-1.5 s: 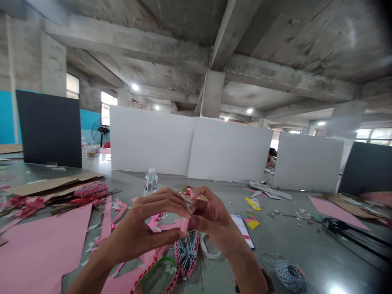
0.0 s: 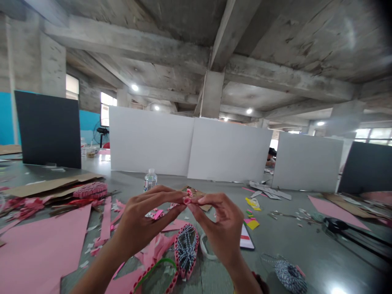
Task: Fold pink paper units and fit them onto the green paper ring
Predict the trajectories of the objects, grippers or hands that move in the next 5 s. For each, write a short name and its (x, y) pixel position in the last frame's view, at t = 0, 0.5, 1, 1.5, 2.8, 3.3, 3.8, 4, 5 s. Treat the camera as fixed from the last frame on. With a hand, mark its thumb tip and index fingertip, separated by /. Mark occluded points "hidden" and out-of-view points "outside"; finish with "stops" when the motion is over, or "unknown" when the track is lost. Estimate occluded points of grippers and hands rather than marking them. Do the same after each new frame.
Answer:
small rolled pink paper unit: (187, 201) (187, 205) (184, 203) (187, 204) (188, 201) (187, 206) (188, 207) (187, 206) (186, 214)
left hand: (181, 205)/(187, 198) (182, 210)/(187, 207) (182, 207)/(186, 203) (182, 208)/(187, 205) (180, 206)/(191, 205) (181, 205)/(188, 204) (184, 208)/(186, 209) (184, 209)/(185, 209) (185, 212)/(188, 213)
right hand: (192, 207)/(199, 205) (193, 208)/(195, 208) (190, 210)/(186, 201) (192, 206)/(188, 201) (188, 211)/(192, 200) (187, 213)/(188, 204) (190, 206)/(188, 200) (189, 207)/(187, 203) (188, 214)/(187, 213)

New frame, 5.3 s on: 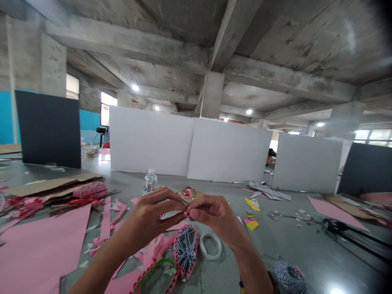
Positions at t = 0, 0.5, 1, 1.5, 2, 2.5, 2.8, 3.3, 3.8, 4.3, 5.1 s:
small rolled pink paper unit: (186, 214) (188, 214) (188, 208) (190, 207) (186, 208) (193, 196) (187, 202) (187, 203) (187, 204) (187, 201) (189, 198)
green paper ring with pink units: (156, 276) (156, 276) (156, 276) (160, 279) (158, 252) (178, 214) (164, 221) (168, 220) (174, 217) (177, 212) (176, 211)
oval pink craft with woven blue-white yarn: (186, 250) (186, 250) (186, 250) (186, 250) (183, 256) (170, 264) stops
left hand: (186, 212)/(189, 214) (184, 215)/(191, 213) (148, 270)/(145, 259) (146, 274)/(145, 272) (158, 245)/(161, 238) (172, 217)/(172, 209) (177, 215)/(177, 206) (180, 213)/(178, 206) (181, 211)/(181, 202) (185, 203)/(184, 198) (184, 200)/(181, 199)
right hand: (190, 212)/(187, 213) (189, 213)/(190, 214) (192, 205)/(191, 207) (194, 205)/(193, 206) (190, 206)/(189, 208) (194, 198)/(195, 197) (188, 205)/(191, 203) (188, 206)/(190, 204) (188, 208)/(189, 206) (191, 210)/(188, 208) (191, 211)/(190, 203)

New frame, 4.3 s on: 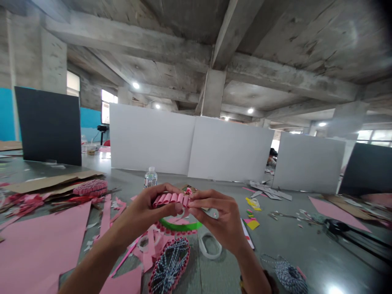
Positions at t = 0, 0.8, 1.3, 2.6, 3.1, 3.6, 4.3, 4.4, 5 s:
small rolled pink paper unit: (187, 201) (189, 197) (190, 199) (192, 203) (194, 205) (195, 201) (195, 197) (195, 197) (195, 209)
green paper ring with pink units: (177, 214) (176, 212) (178, 212) (180, 216) (182, 216) (183, 217) (183, 211) (183, 213) (180, 222)
pink paper strip: hidden hidden hidden hidden hidden hidden (191, 209) (191, 210) (188, 220)
left hand: (185, 203)/(184, 198) (184, 199)/(181, 198) (183, 205)/(183, 200) (190, 208)/(191, 196) (192, 208)/(192, 198) (191, 202)/(191, 192) (189, 203)/(190, 192) (189, 207)/(191, 195) (186, 212)/(188, 205)
right hand: (191, 210)/(188, 208) (192, 211)/(191, 202) (194, 207)/(191, 203) (197, 214)/(192, 213) (201, 214)/(197, 215) (194, 214)/(193, 202) (198, 206)/(195, 200) (197, 204)/(196, 199) (198, 215)/(187, 205)

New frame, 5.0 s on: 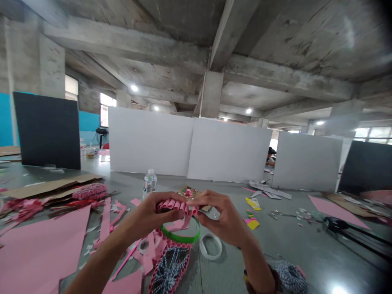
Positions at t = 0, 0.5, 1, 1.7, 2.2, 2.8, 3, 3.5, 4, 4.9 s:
small rolled pink paper unit: (194, 210) (200, 200) hidden hidden hidden (181, 255) stops
green paper ring with pink units: (178, 222) (184, 230) (182, 216) (173, 209) (152, 241) (144, 261) (140, 260) (143, 261) (140, 261) (146, 274)
pink paper strip: (187, 220) (189, 228) (185, 214) (190, 204) (192, 199) (192, 203) (193, 203) (190, 203) (184, 209) (184, 211)
left hand: (185, 213)/(187, 206) (189, 225)/(190, 220) (182, 203)/(184, 194) (171, 200)/(172, 190) (154, 234)/(154, 232) (138, 267)/(151, 252) (139, 275)/(152, 253) (144, 276)/(159, 247) (146, 268)/(152, 247) (161, 261)/(165, 244)
right hand: (197, 215)/(186, 206) (200, 203)/(196, 201) (186, 230)/(182, 223) (186, 207)/(190, 207) (195, 192)/(199, 193) (190, 203)/(195, 201) (191, 203)/(196, 201) (189, 206)/(191, 203) (186, 211)/(184, 211) (186, 211)/(184, 212)

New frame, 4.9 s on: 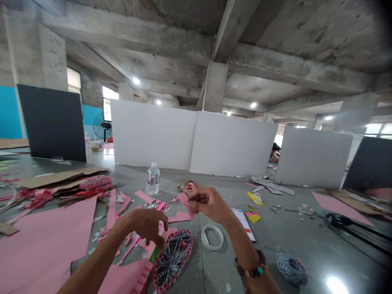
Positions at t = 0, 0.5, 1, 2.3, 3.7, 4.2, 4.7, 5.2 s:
pink paper strip: (186, 203) (185, 205) (184, 194) (186, 200) (184, 203) (185, 202) (182, 210) (181, 204)
left hand: (164, 250)/(168, 234) (169, 228)/(170, 223) (181, 195)/(183, 196) (181, 203)/(185, 202) (181, 208)/(188, 195) (182, 206)/(190, 192) (182, 218)/(187, 205) (181, 208)/(185, 201)
right hand: (188, 204)/(186, 205) (187, 205)/(186, 207) (185, 200)/(185, 200) (185, 208)/(183, 203) (183, 206)/(187, 203) (182, 206)/(190, 202) (182, 215)/(190, 206) (184, 209)/(189, 201)

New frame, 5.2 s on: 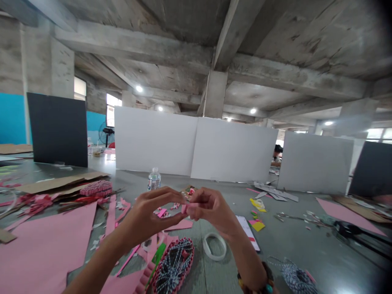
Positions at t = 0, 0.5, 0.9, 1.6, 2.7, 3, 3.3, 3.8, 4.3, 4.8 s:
pink paper strip: (184, 209) (181, 206) (178, 209) (179, 211) (182, 203) (180, 202) (181, 202) (187, 213) (184, 206) (186, 199)
left hand: (184, 213)/(188, 205) (183, 208)/(186, 200) (186, 211)/(190, 206) (188, 218)/(192, 211) (181, 207)/(183, 200) (182, 205)/(183, 201) (185, 207)/(186, 205) (187, 217)/(192, 209) (184, 210)/(188, 202) (186, 203)/(187, 199)
right hand: (187, 214)/(192, 206) (180, 210)/(176, 212) (184, 209)/(187, 204) (178, 217)/(178, 188) (181, 212)/(190, 196) (180, 210)/(182, 200) (183, 208)/(185, 199) (189, 219)/(182, 190) (188, 205)/(196, 194) (187, 202)/(198, 196)

